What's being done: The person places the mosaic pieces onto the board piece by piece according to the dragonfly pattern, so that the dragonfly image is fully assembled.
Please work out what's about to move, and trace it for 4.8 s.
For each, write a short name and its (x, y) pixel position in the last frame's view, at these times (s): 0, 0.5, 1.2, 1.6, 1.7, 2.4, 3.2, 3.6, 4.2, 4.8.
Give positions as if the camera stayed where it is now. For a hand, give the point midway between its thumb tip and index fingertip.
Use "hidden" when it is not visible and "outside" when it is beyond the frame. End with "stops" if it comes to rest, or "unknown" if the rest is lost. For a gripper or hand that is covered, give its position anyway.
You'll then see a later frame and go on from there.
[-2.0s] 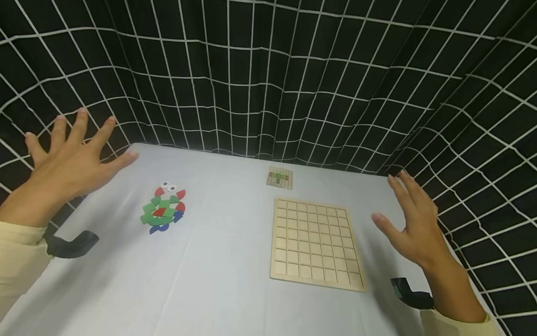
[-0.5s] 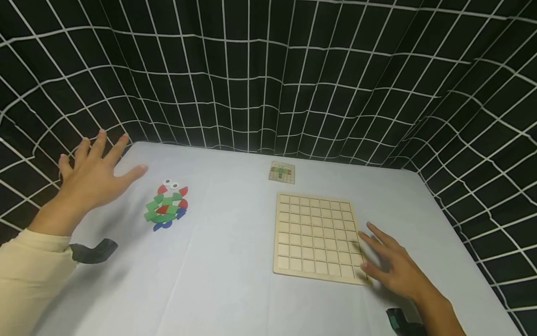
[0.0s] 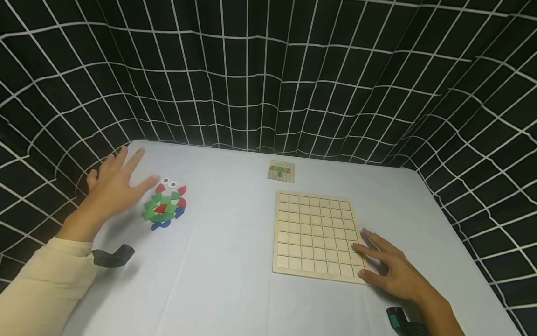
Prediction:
white round eye piece: (173, 185) (173, 185) (173, 185) (173, 185) (173, 185) (173, 185) (173, 185) (173, 186) (170, 185) (174, 168)
left hand: (154, 161) (160, 170) (153, 174) (165, 175) (167, 176) (174, 178) (177, 180) (178, 182) (176, 181) (182, 166)

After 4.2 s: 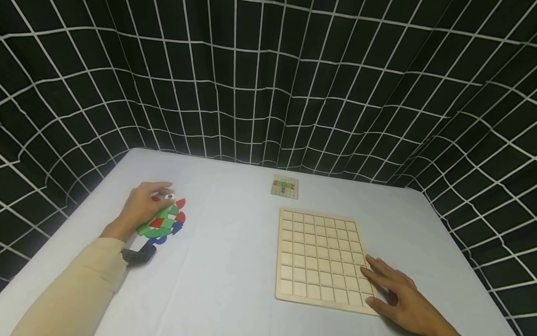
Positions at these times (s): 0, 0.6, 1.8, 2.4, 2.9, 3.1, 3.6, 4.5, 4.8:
white round eye piece: (169, 197) (177, 180) (252, 195) (290, 206) (308, 218) (310, 224) stops
left hand: (176, 192) (184, 177) (261, 193) (299, 205) (318, 217) (322, 222) (323, 229) (318, 226) (319, 224)

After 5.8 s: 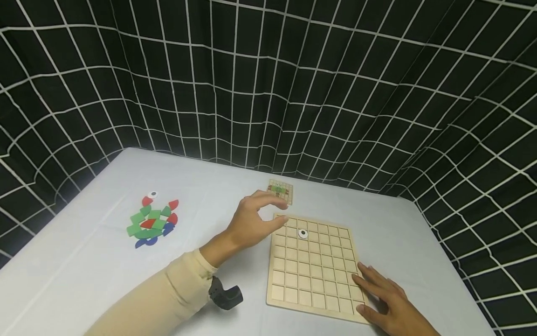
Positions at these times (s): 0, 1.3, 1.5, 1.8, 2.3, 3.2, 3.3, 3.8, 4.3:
white round eye piece: (153, 194) (153, 194) (153, 194) (153, 194) (153, 194) (159, 198) (159, 198) (156, 186) (183, 182)
left hand: (292, 212) (173, 173) (160, 172) (151, 177) (154, 190) (163, 197) (164, 196) (159, 185) (186, 181)

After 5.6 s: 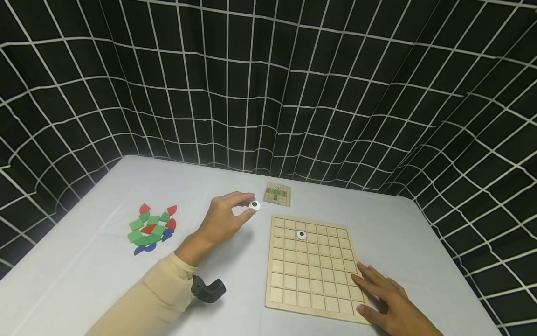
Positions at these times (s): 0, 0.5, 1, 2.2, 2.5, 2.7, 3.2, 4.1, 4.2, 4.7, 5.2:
white round eye piece: (254, 205) (282, 218) (301, 225) (312, 236) stops
left hand: (260, 205) (288, 217) (308, 224) (321, 236) (321, 235) (318, 227) (297, 214) (242, 207) (235, 207) (199, 200) (170, 192)

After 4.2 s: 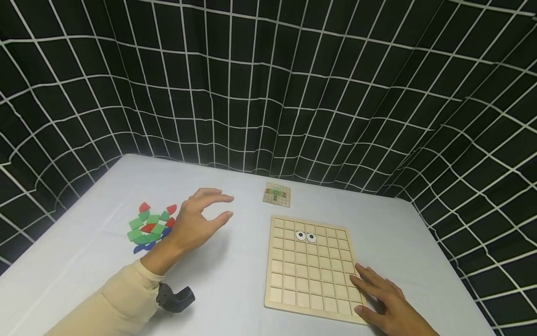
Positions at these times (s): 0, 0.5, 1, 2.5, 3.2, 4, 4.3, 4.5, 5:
green quarter-circle piece: (164, 216) (164, 216) (164, 216) (165, 215) (169, 210) (194, 202) (211, 207) (226, 211) (262, 220)
left hand: (236, 207) (200, 200) (171, 192) (172, 214) (171, 209) (194, 202) (212, 206) (228, 209) (266, 218)

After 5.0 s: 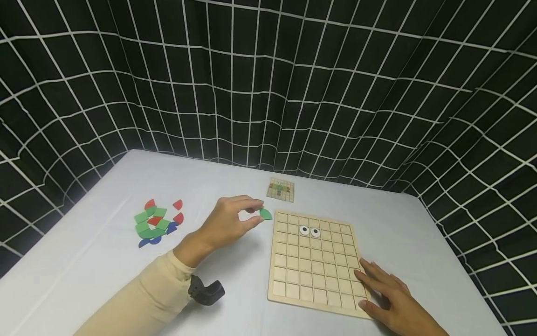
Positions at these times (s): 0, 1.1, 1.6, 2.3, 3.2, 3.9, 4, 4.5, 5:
green quarter-circle piece: (265, 215) (317, 237) (316, 243) stops
left hand: (269, 213) (323, 234) (323, 239) (323, 240) (316, 232) (269, 220) (260, 220) (214, 213) (167, 201)

